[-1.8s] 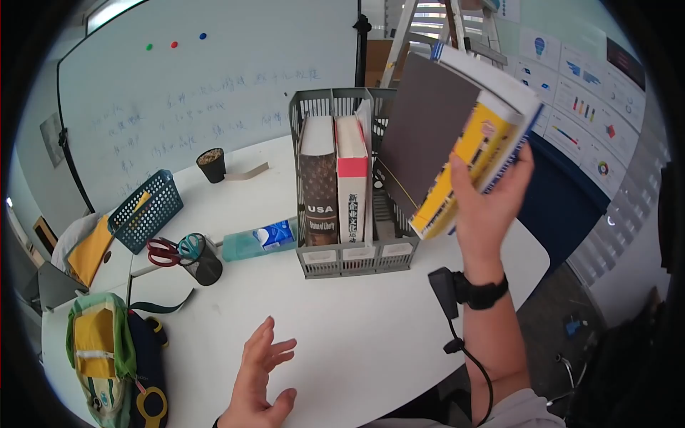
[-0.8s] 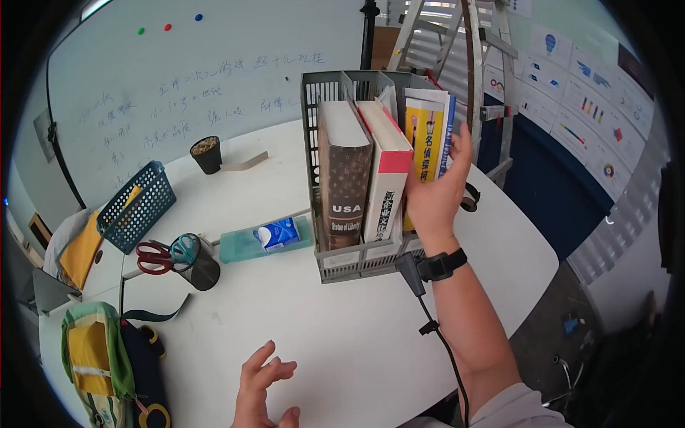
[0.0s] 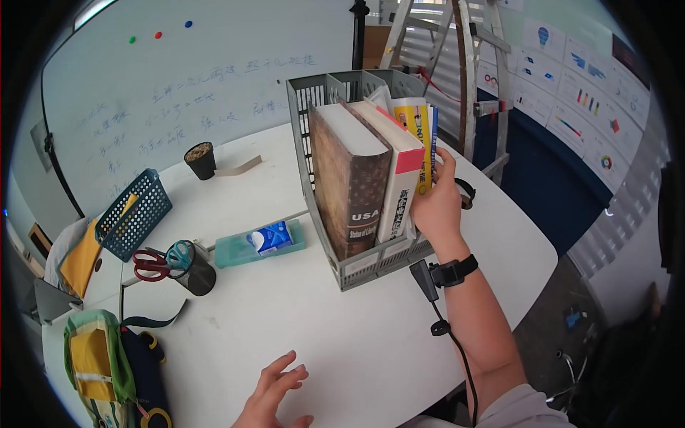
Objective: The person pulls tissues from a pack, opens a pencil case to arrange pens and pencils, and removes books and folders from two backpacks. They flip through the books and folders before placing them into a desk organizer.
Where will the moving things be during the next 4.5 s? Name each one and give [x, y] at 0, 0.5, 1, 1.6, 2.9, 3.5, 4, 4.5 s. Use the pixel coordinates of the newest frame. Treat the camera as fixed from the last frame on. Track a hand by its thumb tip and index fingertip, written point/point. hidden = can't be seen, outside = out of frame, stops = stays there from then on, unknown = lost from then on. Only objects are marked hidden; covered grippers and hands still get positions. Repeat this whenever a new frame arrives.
bundle of yellow book, blue book and dark folder: [413, 141] [418, 141] [435, 146] [435, 127] [431, 143] [421, 136] [443, 156] [439, 158]
left hand: [303, 414]/[304, 367] [323, 422]/[320, 367] [319, 415]/[328, 364] [315, 410]/[323, 367] [359, 367]/[384, 325] [351, 373]/[376, 335] [345, 374]/[369, 335] [334, 379]/[353, 340]
right hand: [403, 181]/[437, 148] [411, 198]/[429, 182] [420, 196]/[443, 183] [429, 177]/[450, 160] [430, 195]/[454, 176] [419, 189]/[439, 170] [454, 146]/[477, 126] [433, 153]/[442, 114]

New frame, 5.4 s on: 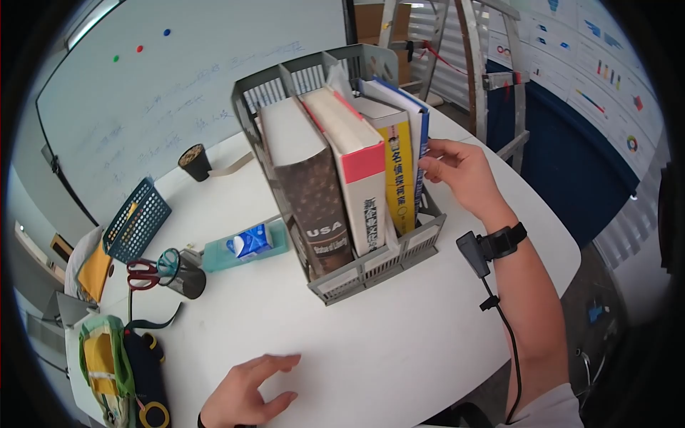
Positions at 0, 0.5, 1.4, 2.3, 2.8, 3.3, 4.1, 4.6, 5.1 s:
bundle of yellow book, blue book and dark folder: [398, 155] [403, 153] [346, 134] stops
gray plastic desk organizer: [342, 187] [342, 188] [303, 153] stops
blue tissue pack: [248, 242] [248, 242] [248, 242] [257, 321] [267, 382] [271, 394] [277, 367] [274, 366] [276, 359]
folded white tissue: hidden hidden hidden hidden hidden hidden hidden [224, 379] [239, 395]
left hand: [290, 401]/[294, 351] [278, 367]/[278, 324] [249, 281]/[239, 235] [250, 350]/[242, 310] [252, 386]/[246, 375] [263, 400]/[252, 397] [248, 389]/[242, 383] [230, 374]/[220, 375] [224, 375]/[220, 362]
right hand: [420, 164]/[417, 149] [386, 262]/[396, 235] [339, 274]/[341, 253] [277, 347]/[270, 290] [267, 388]/[268, 369] [251, 388]/[251, 377] [258, 341]/[257, 365] [252, 374]/[266, 369] [254, 358]/[254, 353]

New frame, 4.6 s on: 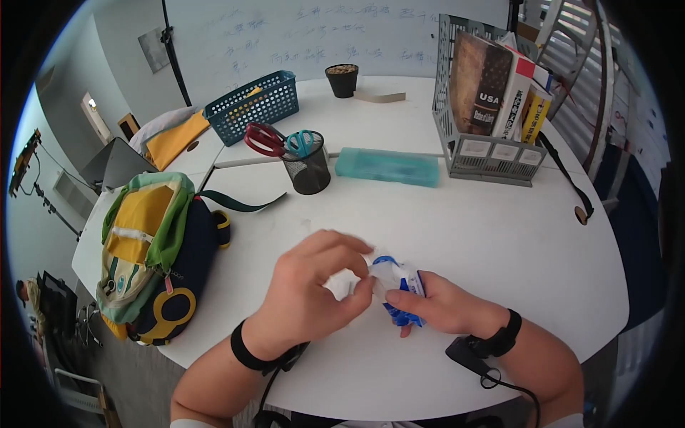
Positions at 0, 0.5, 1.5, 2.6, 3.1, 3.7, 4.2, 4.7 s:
blue tissue pack: [400, 291] [410, 282] [400, 306] [412, 282] [399, 307] [398, 290] [397, 283] [385, 278]
folded white tissue: [355, 282] [357, 309] stops
folded white tissue: hidden hidden hidden hidden hidden hidden [375, 281] [357, 274]
left hand: [364, 279]/[358, 275] [330, 283]/[340, 265] [382, 307]/[386, 297] [343, 297]/[354, 286] [382, 308]/[386, 299] [377, 300]/[381, 288] [372, 291]/[360, 274] [362, 280]/[357, 269]
right hand: [384, 289]/[377, 295] [401, 269]/[377, 271] [399, 292]/[372, 283] [419, 251]/[378, 272] [397, 294]/[367, 291] [388, 313]/[374, 296] [386, 309]/[372, 295] [394, 289]/[370, 281]

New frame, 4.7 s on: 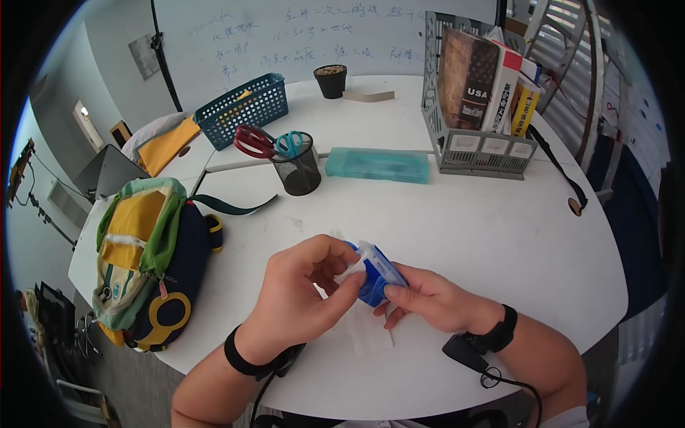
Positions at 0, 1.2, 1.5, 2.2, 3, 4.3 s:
blue tissue pack: [377, 275] [395, 248] [417, 239] [384, 275] [394, 298] [404, 282]
folded white tissue: [348, 272] [327, 307] stops
folded white tissue: hidden [332, 236] [334, 276] [336, 271] [336, 271] [332, 276]
left hand: [354, 278]/[348, 267] [304, 231]/[288, 232] [326, 264]/[319, 257] [347, 278]/[337, 216] [371, 282]/[366, 250] [337, 277]/[333, 259]
right hand: [387, 285]/[363, 279] [419, 236]/[394, 251] [425, 231]/[403, 233] [389, 292]/[372, 262] [390, 317]/[361, 294] [398, 282]/[372, 268]

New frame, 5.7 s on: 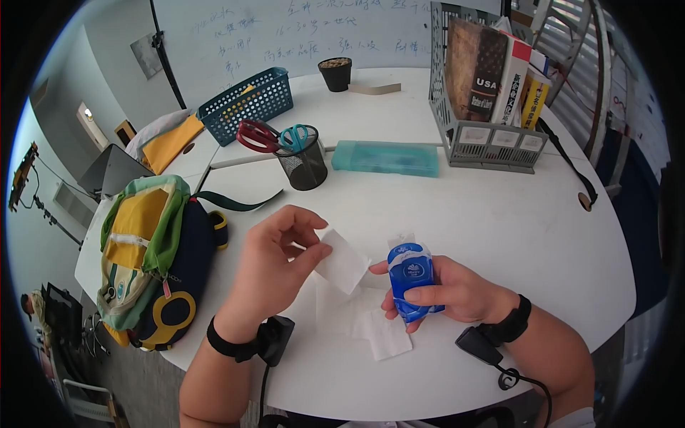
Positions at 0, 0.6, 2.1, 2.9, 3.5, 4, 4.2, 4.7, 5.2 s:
blue tissue pack: [414, 281] [407, 281] [407, 294] [407, 290] [401, 282] [395, 277] [396, 281] [397, 287] [401, 296]
folded white tissue: [342, 261] [353, 289] stops
folded white tissue: hidden hidden [371, 281] [375, 261] [361, 276] [354, 280] [354, 274] [365, 283] [393, 292]
left hand: [328, 257]/[324, 234] [300, 266]/[326, 235] [346, 287]/[355, 271] [353, 282]/[346, 270] [355, 292]/[345, 275] [333, 289]/[353, 270] [347, 282]/[358, 262] [355, 281]/[351, 272] [374, 298]/[383, 289]
right hand: [406, 301]/[379, 271] [401, 317]/[377, 270] [397, 328]/[378, 290] [397, 320]/[380, 288] [399, 297]/[377, 273] [403, 283]/[378, 270] [397, 298]/[376, 270] [392, 321]/[373, 275] [388, 332]/[368, 294]

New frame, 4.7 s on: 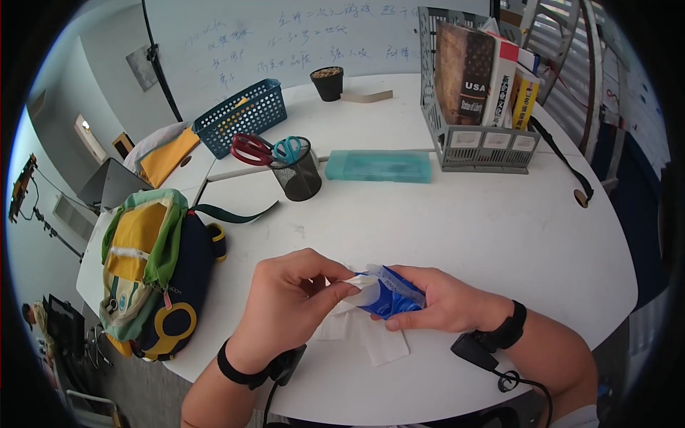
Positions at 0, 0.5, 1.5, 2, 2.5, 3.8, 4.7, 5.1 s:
blue tissue pack: [391, 293] [394, 302] [389, 312] [408, 293] [401, 290] [385, 294] [382, 305] [385, 307]
folded white tissue: [343, 297] [343, 297] [343, 297] [343, 297] [335, 286] [341, 280] [334, 290] [344, 298]
folded white tissue: [359, 291] [386, 299] hidden hidden hidden hidden hidden hidden
left hand: [348, 289]/[344, 280] [368, 305]/[376, 296] [371, 303]/[372, 284] [337, 284]/[323, 257] [328, 299]/[311, 282] [339, 280]/[325, 273] [358, 295]/[341, 283] [368, 308]/[354, 296]
right hand: [386, 327]/[367, 282] [383, 338]/[362, 301] [386, 327]/[363, 302] [398, 310]/[370, 283] [396, 309]/[372, 273] [378, 325]/[364, 281] [377, 339]/[361, 297] [379, 340]/[360, 301]

